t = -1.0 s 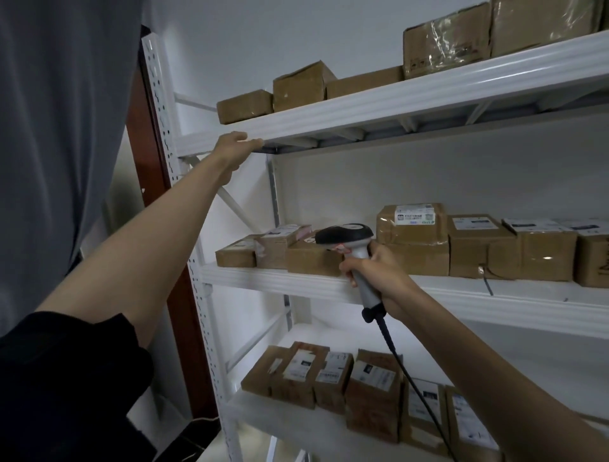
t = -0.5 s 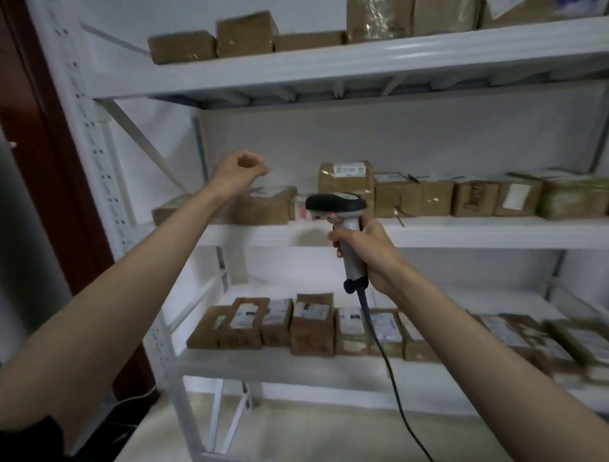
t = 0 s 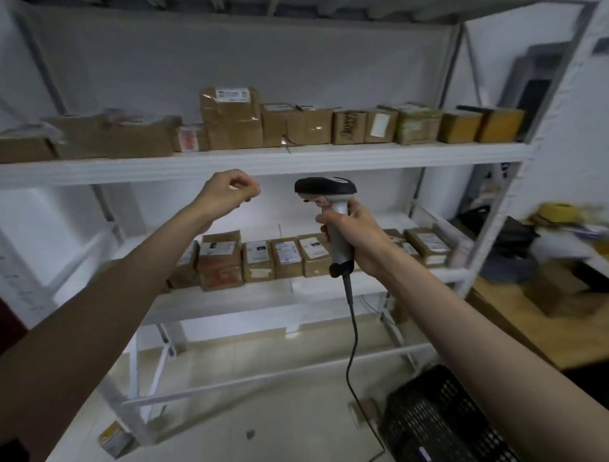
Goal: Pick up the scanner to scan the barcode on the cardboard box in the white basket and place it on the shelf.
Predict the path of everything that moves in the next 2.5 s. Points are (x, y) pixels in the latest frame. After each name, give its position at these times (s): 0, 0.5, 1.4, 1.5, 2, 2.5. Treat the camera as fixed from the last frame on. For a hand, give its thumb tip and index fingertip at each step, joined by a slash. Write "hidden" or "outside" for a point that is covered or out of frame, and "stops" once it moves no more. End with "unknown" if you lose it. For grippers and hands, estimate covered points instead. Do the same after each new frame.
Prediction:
gray and black barcode scanner: (336, 211) (480, 248) (480, 288) (486, 294) (513, 320) (531, 319)
left hand: (258, 188)/(257, 189) (401, 230)/(398, 229) (433, 279)/(430, 279) (442, 287)/(439, 288) (485, 321)/(482, 320) (512, 328)/(512, 327)
right hand: (318, 218)/(322, 202) (465, 253)/(461, 241) (468, 290)/(462, 291) (474, 296)/(474, 295) (509, 320)/(509, 318) (531, 322)/(532, 317)

